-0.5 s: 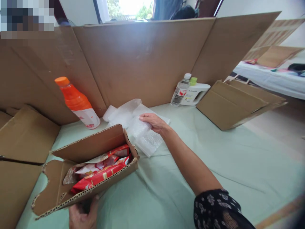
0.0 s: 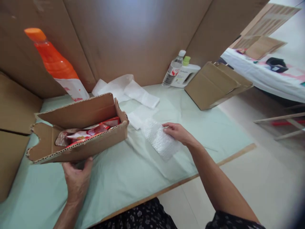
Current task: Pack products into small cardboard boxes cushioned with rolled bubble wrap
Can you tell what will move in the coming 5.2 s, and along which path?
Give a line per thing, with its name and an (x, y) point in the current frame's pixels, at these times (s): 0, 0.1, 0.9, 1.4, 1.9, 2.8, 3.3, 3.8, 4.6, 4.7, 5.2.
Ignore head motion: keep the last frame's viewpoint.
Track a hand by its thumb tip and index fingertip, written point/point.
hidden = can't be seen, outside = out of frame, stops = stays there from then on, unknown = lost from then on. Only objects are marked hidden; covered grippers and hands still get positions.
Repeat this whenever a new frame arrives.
open cardboard box with red and white snack packets: (80, 132) (83, 133) (99, 108) stops
bubble wrap strip: (140, 114) (140, 114) (140, 114) (140, 114) (140, 114) (140, 114) (155, 154) (111, 168) (105, 169) (105, 170) (95, 173)
bubble wrap strip: (160, 137) (157, 138) (146, 128) (155, 134) (152, 139) (107, 177) (107, 177) (102, 206) (101, 201) (100, 202) (102, 182)
left hand: (92, 155)/(75, 149) (91, 155)/(74, 149) (91, 140)/(75, 131) (103, 168)/(104, 157) (104, 178)/(106, 167) (102, 174)/(101, 160) (105, 180)/(105, 166) (110, 159)/(111, 154) (101, 147)/(101, 136) (102, 147)/(98, 134) (81, 226)/(96, 196)
right hand: (163, 129)/(162, 127) (160, 129)/(158, 125) (136, 120)/(138, 119) (135, 121)/(137, 120) (134, 118)/(136, 118) (133, 172)/(131, 166) (156, 147)/(161, 147) (118, 175)/(123, 159) (119, 204)/(109, 194) (119, 210)/(107, 200) (111, 196)/(107, 195)

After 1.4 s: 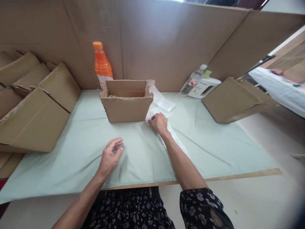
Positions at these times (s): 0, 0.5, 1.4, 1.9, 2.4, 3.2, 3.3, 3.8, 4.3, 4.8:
bubble wrap strip: (157, 112) (157, 112) (157, 112) (165, 146) (128, 147) (121, 148) (121, 149) (117, 146) (117, 142) (115, 153)
bubble wrap strip: (167, 132) (163, 136) (121, 156) (122, 155) (116, 175) (115, 171) (114, 172) (118, 157) (118, 150) (117, 158)
left hand: (121, 147)/(121, 140) (121, 154)/(123, 147) (119, 151)/(118, 143) (122, 155)/(121, 146) (128, 140)/(128, 138) (119, 133)/(121, 124) (120, 133)/(118, 122) (98, 184)/(113, 166) (109, 158)/(112, 149) (111, 169)/(113, 159)
right hand: (150, 118)/(152, 118) (150, 115)/(152, 116) (144, 155)/(143, 151) (167, 141)/(171, 143) (132, 154)/(137, 144) (129, 178)/(121, 168) (127, 183)/(119, 173) (123, 170)/(120, 170) (124, 169)/(119, 163) (126, 167)/(123, 161)

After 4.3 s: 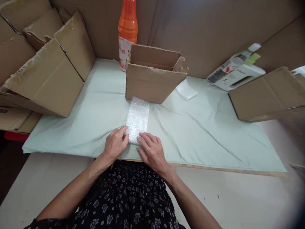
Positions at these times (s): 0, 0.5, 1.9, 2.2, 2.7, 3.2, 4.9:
open cardboard box with red and white snack packets: (153, 74) (153, 74) (153, 74) (153, 74) (153, 74) (157, 77) (156, 110)
bubble wrap strip: (137, 121) (135, 131) (137, 145) (138, 138) (202, 48) (157, 66) (173, 104)
bubble wrap strip: (136, 129) (135, 136) (137, 147) (138, 139) (204, 44) (157, 65) (172, 105)
left hand: (126, 135)/(128, 127) (127, 145)/(130, 136) (136, 145)/(134, 135) (140, 140)/(137, 134) (143, 79)/(150, 64) (140, 85)/(149, 83) unknown
right hand: (140, 147)/(136, 141) (144, 146)/(141, 140) (145, 138)/(137, 133) (139, 146)/(137, 132) (202, 62)/(199, 52) (166, 67)/(165, 69) (177, 131)/(193, 113)

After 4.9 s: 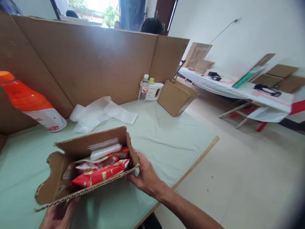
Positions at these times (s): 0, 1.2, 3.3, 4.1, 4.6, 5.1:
open cardboard box with red and white snack packets: (91, 169) (155, 154) (196, 118) stops
open cardboard box with red snack packets: outside outside outside outside outside (51, 194)
right hand: (124, 174)/(126, 148) (170, 176)/(165, 172) (211, 139)/(213, 138) (100, 191)/(90, 191) (95, 187)/(89, 178) (101, 187)/(98, 170)

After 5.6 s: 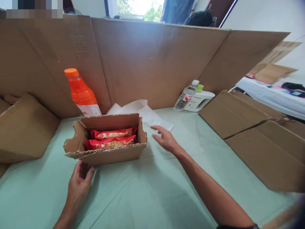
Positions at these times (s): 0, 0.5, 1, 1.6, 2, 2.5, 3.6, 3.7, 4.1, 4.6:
wide bubble wrap strip: (132, 107) (133, 104) (181, 171) (142, 215) (131, 198) (132, 196) (114, 200) (115, 199) (112, 204) (114, 204)
left hand: (95, 165)/(89, 158) (95, 166)/(90, 163) (107, 196)/(88, 185) (109, 220)/(113, 201) (112, 214)/(119, 198) (102, 212)/(101, 197) outside/(109, 219) outside/(107, 207) outside (104, 228)/(106, 212)
right hand: (153, 135)/(149, 127) (144, 91)/(143, 93) (202, 169)/(195, 164) (172, 176)/(170, 176) (133, 197)/(126, 185) (158, 174)/(154, 166) outside/(137, 214) outside/(134, 223) outside outside/(120, 219)

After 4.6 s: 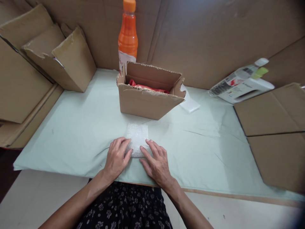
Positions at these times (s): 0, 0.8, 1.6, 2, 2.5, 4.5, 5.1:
open cardboard box with red snack packets: (149, 92) (149, 92) (151, 97) (152, 98) (151, 94) (274, 116) (252, 108)
wide bubble wrap strip: (138, 139) (134, 155) (199, 87) (141, 100) (149, 97) hidden hidden
left hand: (130, 148)/(132, 141) (135, 155)/(139, 150) (131, 104)/(138, 104) (131, 104)/(139, 103) (123, 107)/(117, 94) (244, 130)/(241, 121) (177, 173)/(181, 163)
right hand: (143, 157)/(140, 148) (143, 157)/(140, 156) (202, 87)/(200, 86) (148, 101)/(150, 105) (182, 111)/(183, 105) (240, 140)/(249, 135) (215, 133)/(218, 130)

